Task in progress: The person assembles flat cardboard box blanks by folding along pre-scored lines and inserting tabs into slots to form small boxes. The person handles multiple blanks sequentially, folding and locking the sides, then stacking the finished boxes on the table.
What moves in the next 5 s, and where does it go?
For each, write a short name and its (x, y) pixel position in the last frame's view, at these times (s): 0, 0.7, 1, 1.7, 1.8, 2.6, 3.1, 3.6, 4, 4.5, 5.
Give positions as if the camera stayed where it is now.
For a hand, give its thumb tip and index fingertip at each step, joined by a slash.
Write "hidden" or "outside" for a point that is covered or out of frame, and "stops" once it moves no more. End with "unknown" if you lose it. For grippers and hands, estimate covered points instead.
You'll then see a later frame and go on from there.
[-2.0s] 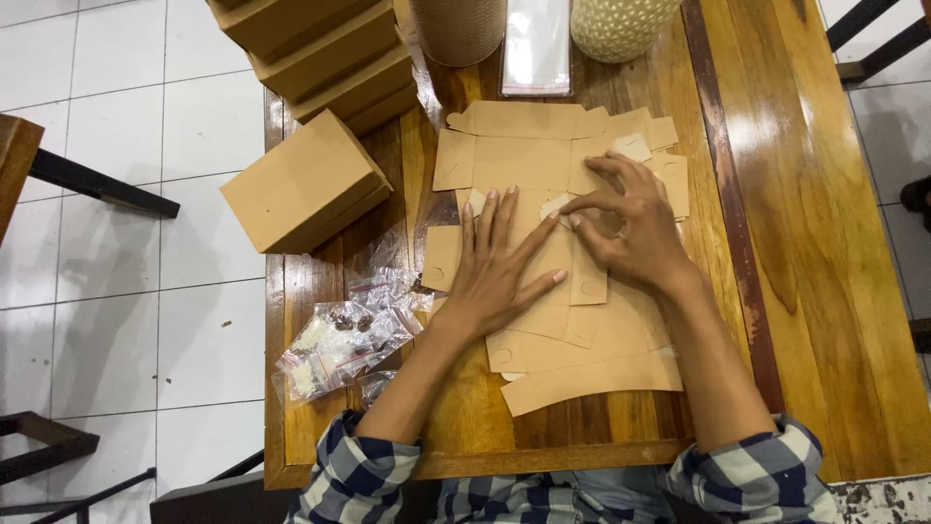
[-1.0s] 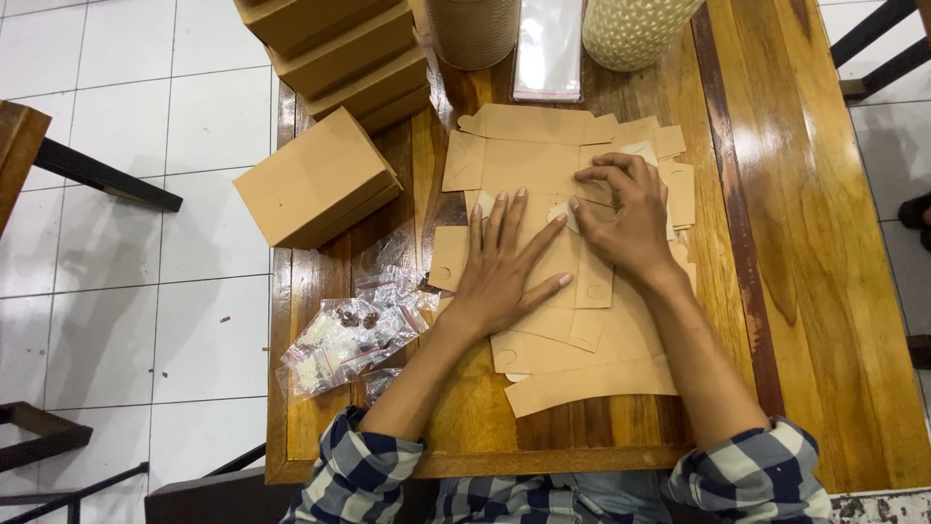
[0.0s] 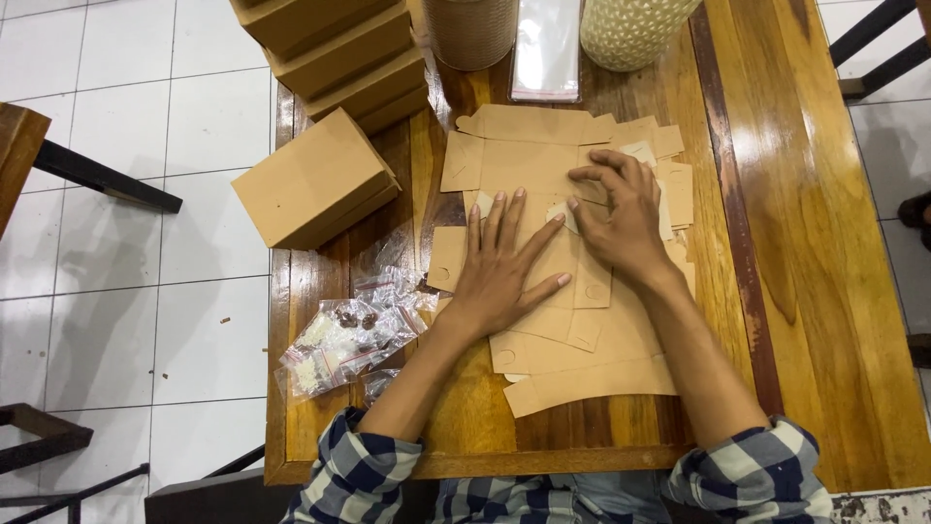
left hand: (568, 279)/(562, 219) (569, 280)/(562, 219) (568, 278)/(562, 218) (568, 279)/(561, 218) (568, 279)/(561, 218) (568, 280)/(562, 218) (491, 220)/(493, 172) (497, 241)/(506, 195) (487, 234)/(497, 200) (484, 248)/(494, 208) (485, 226)/(490, 193)
right hand: (574, 205)/(572, 180) (576, 239)/(561, 185) (575, 225)/(563, 187) (577, 221)/(565, 185) (576, 225)/(564, 184) (577, 208)/(569, 188) (557, 245)/(510, 208) (541, 240)/(516, 213) (531, 248)/(507, 234) stops

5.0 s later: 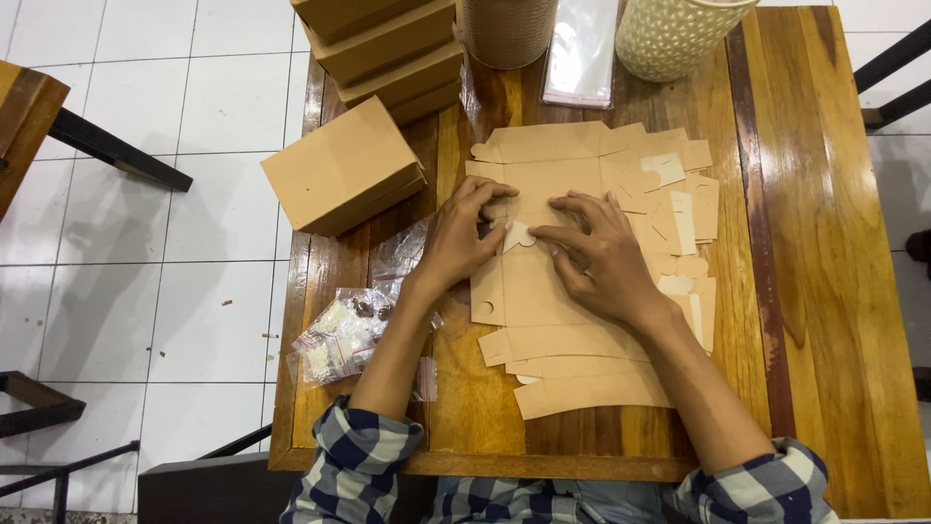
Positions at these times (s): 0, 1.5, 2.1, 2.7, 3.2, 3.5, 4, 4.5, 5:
brown cardboard box blank with pale inner side: (551, 240) (551, 240) (552, 240) (553, 241) (572, 255) (565, 271) (562, 268) (563, 263) (556, 262)
left hand: (507, 226)/(515, 194) (507, 241)/(521, 207) (506, 231)/(522, 209) (534, 247)/(533, 222) (573, 284)/(580, 245) (563, 299)/(559, 275) (562, 234)/(592, 202) (601, 203)/(605, 190) (580, 183)/(588, 166)
right hand: (552, 247)/(532, 234) (554, 248)/(532, 233) (552, 249)/(532, 234) (562, 242)/(541, 224) (670, 203)/(660, 189) (663, 212)/(653, 202) (649, 210)/(639, 200) (631, 209)/(613, 191) (597, 230)/(606, 216)

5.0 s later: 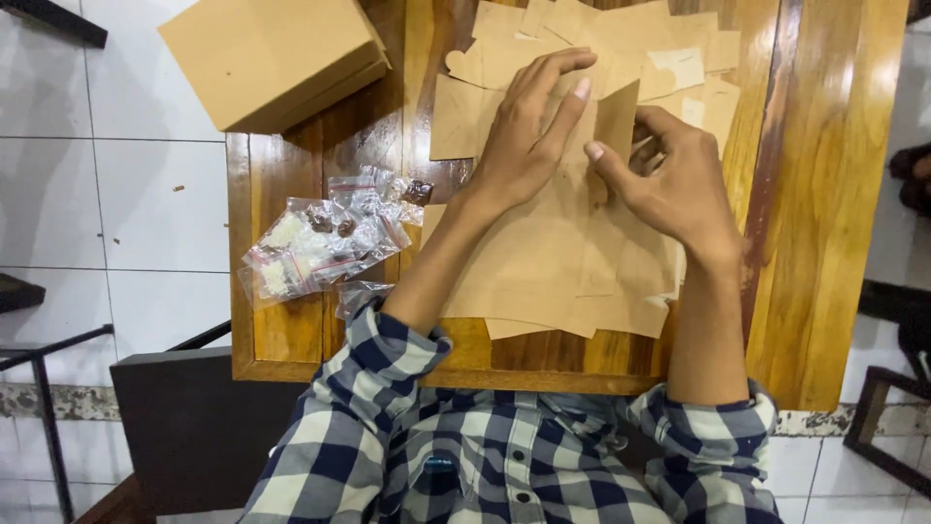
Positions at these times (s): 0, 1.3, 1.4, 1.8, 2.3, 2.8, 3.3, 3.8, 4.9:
brown cardboard box blank with pale inner side: (541, 182) (545, 181) (546, 179) (524, 194) (525, 183) (522, 175) (520, 160) (518, 151) (520, 150)
left hand: (581, 87)/(595, 61) (476, 199)/(476, 165) (469, 190)/(474, 157) (505, 231)/(439, 161) (528, 237)/(499, 148) (592, 258)/(565, 163) (556, 208)/(546, 125) (552, 192)/(548, 110) (553, 188)/(547, 112)
right hand: (593, 146)/(605, 127) (677, 203)/(663, 164) (679, 198)/(669, 160) (619, 201)/(627, 152) (635, 232)/(643, 198) (638, 247)/(618, 232) (581, 231)/(589, 119) (567, 249)/(593, 84) (562, 247)/(618, 77)

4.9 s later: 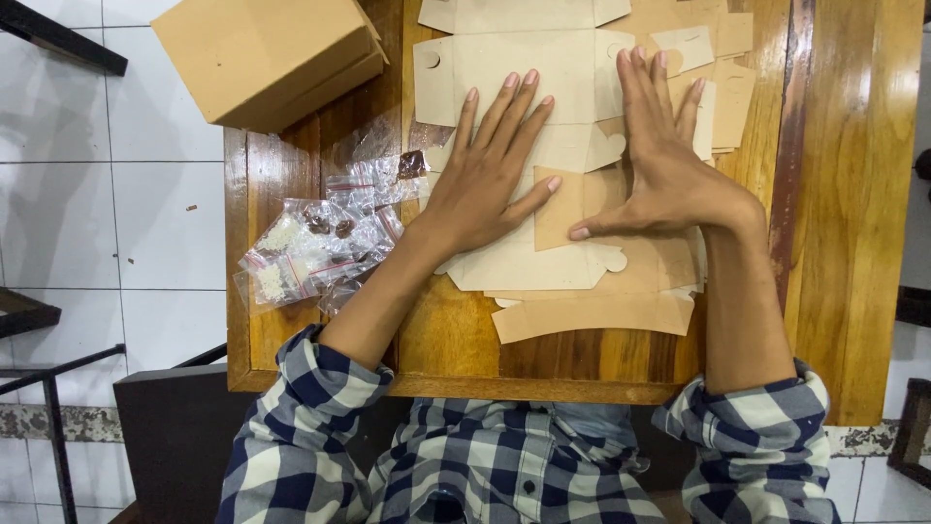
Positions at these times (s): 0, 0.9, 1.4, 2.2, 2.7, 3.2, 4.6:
left hand: (560, 178)/(551, 98) (561, 179)/(552, 97) (560, 178)/(552, 96) (561, 178)/(551, 96) (561, 179)/(552, 97) (561, 177)/(552, 97) (441, 226)/(427, 166)
right hand: (571, 238)/(624, 55) (571, 217)/(622, 54) (570, 207)/(619, 55) (569, 218)/(619, 56) (569, 212)/(617, 56) (575, 176)/(616, 57) (518, 193)/(493, 136)

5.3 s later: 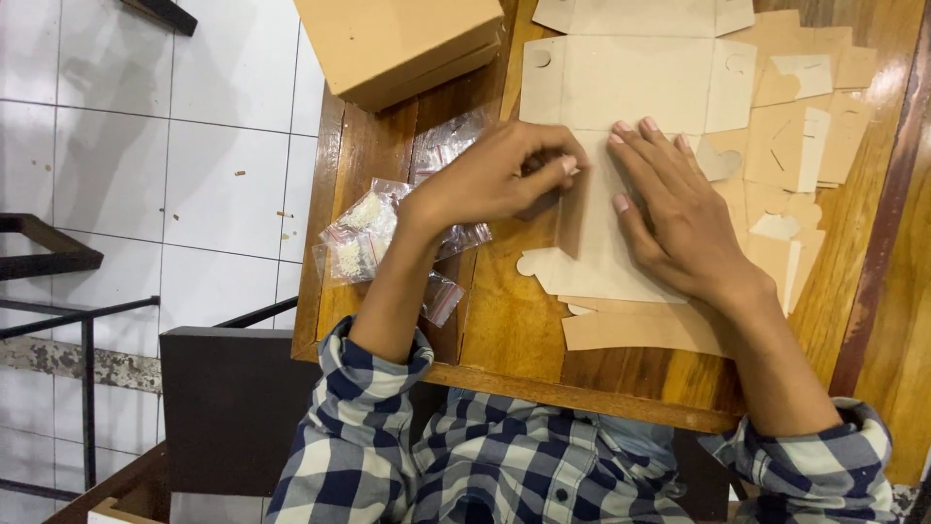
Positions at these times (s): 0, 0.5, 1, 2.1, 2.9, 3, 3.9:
left hand: (570, 170)/(583, 178) (573, 194)/(578, 161) (566, 251)/(584, 160) (573, 183)/(578, 163) (566, 238)/(581, 167) (565, 241)/(583, 166) (570, 182)/(580, 161)

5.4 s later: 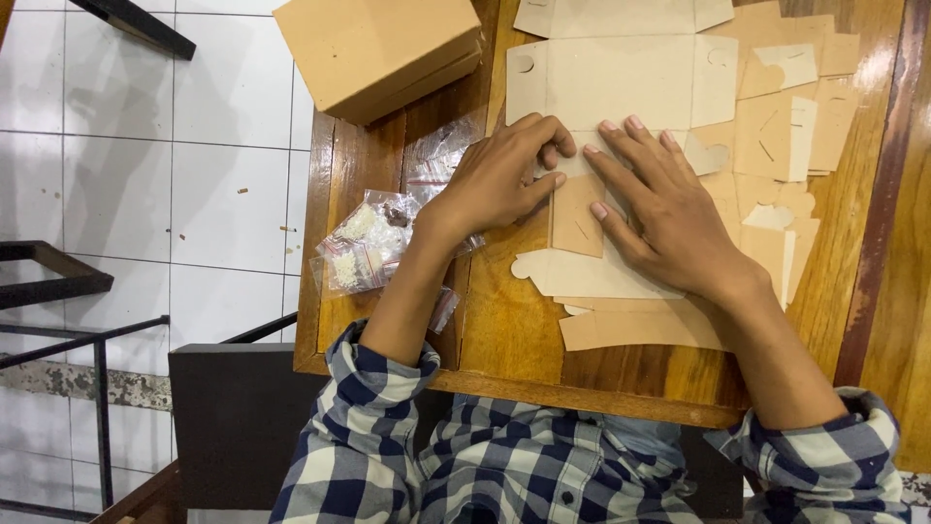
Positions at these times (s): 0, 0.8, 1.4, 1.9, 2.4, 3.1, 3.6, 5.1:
brown cardboard box blank with pale inner side: (618, 143) (619, 142) (620, 143) (625, 139) (687, 125) (653, 107) (628, 184) (602, 207)
left hand: (562, 180)/(569, 162) (555, 223)/(571, 168) (559, 200)/(572, 173) (527, 200)/(558, 188) (574, 158)/(573, 139) (572, 130)/(566, 117) (551, 110)/(551, 117) (607, 179)/(593, 125)
right hand: (594, 209)/(585, 146) (595, 209)/(585, 146) (625, 192)/(598, 166) (748, 178)/(696, 161) (726, 202)/(728, 149) (748, 143)/(742, 161) (739, 148)/(747, 160) (645, 179)/(660, 186)

